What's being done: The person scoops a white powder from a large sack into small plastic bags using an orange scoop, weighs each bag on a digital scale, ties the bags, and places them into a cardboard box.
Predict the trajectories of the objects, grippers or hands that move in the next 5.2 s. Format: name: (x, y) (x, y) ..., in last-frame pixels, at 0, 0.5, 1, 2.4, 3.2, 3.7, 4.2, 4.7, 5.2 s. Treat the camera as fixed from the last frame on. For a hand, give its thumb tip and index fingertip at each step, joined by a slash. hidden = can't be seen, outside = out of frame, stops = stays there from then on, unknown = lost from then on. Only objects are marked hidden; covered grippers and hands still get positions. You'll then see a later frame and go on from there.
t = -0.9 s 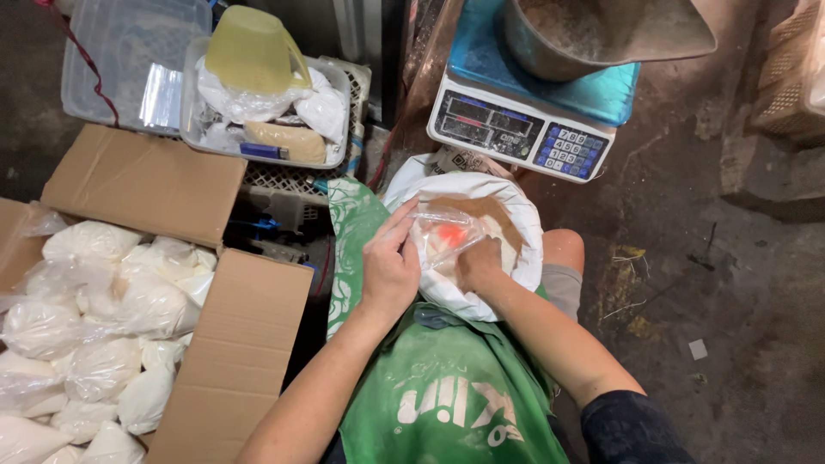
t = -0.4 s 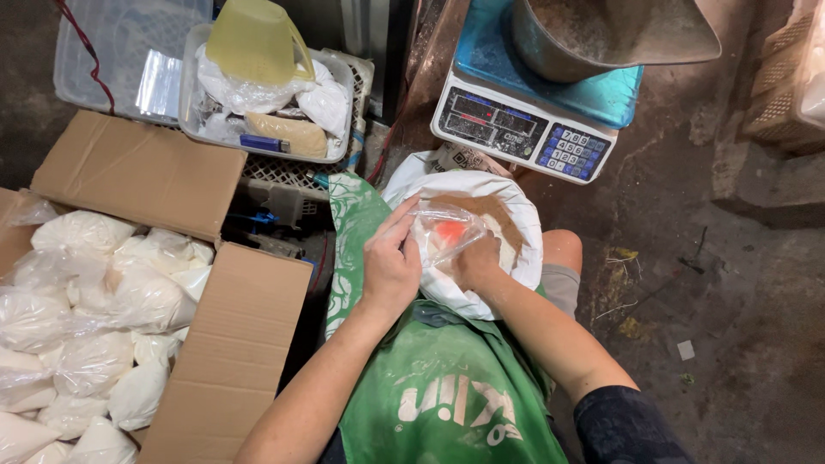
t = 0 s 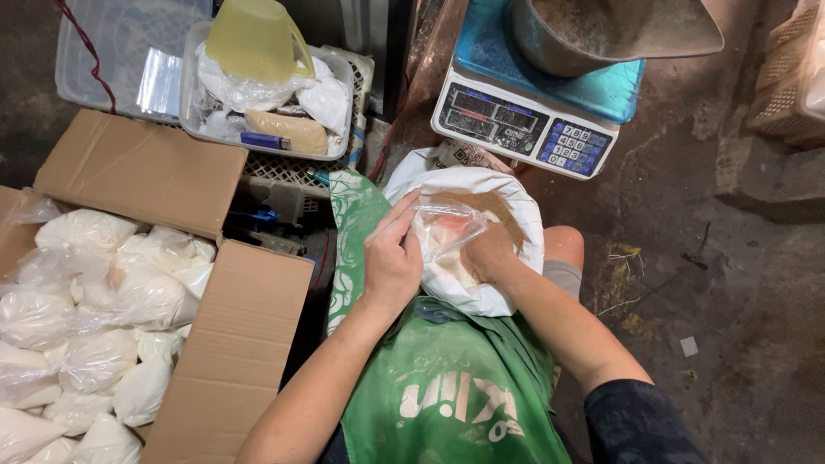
orange plastic scoop: (452, 229) (454, 239) (455, 249) (497, 235) (516, 228) (481, 230) (478, 243) (474, 256) (486, 251)
small clear plastic bag: (446, 228) (447, 227) (453, 215) (469, 229) (456, 229) (449, 222) stops
left hand: (409, 226)/(419, 200) (412, 223)/(420, 198) (416, 210)/(424, 181) (461, 230)/(478, 209) (431, 220)/(443, 195) (421, 219)/(433, 190) (418, 217)/(430, 193) (420, 209)/(435, 181) (423, 209)/(437, 182)
right hand: (465, 246)/(463, 235) (451, 263)/(456, 262) (474, 259)/(474, 258) (525, 246)/(528, 246) (554, 252)/(556, 241) (483, 258)/(490, 255) (461, 274)/(467, 273) (494, 262)/(499, 262) (513, 261)/(515, 264)

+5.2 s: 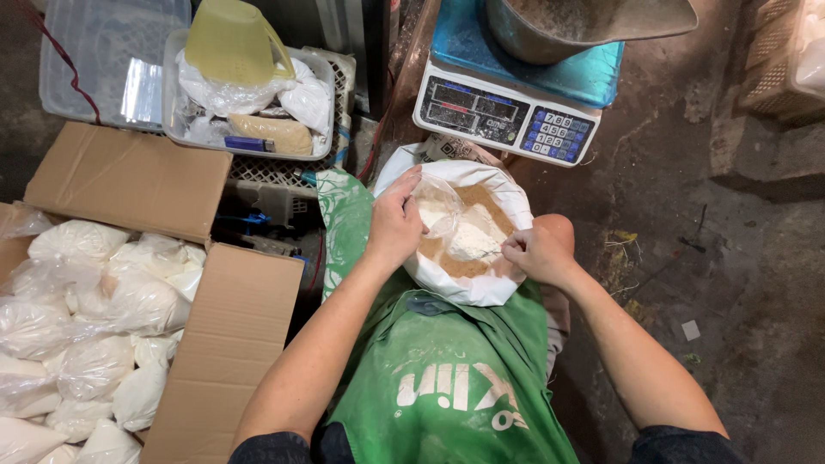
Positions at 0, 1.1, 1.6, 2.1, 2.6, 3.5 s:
orange plastic scoop: (478, 241) (490, 239) (469, 223) (492, 223) (458, 258) (458, 258)
small clear plastic bag: (437, 209) (437, 210) (455, 229) (446, 224) (450, 220) (489, 148)
left hand: (409, 201)/(422, 173) (412, 204)/(423, 179) (443, 222)/(457, 203) (425, 214)/(435, 193) (423, 217)/(436, 191) (447, 113)/(461, 75)
right hand: (505, 250)/(508, 253) (527, 247)/(526, 245) (479, 232)/(480, 231) (523, 249)/(525, 235) (470, 256)/(474, 228) (561, 148)/(540, 127)

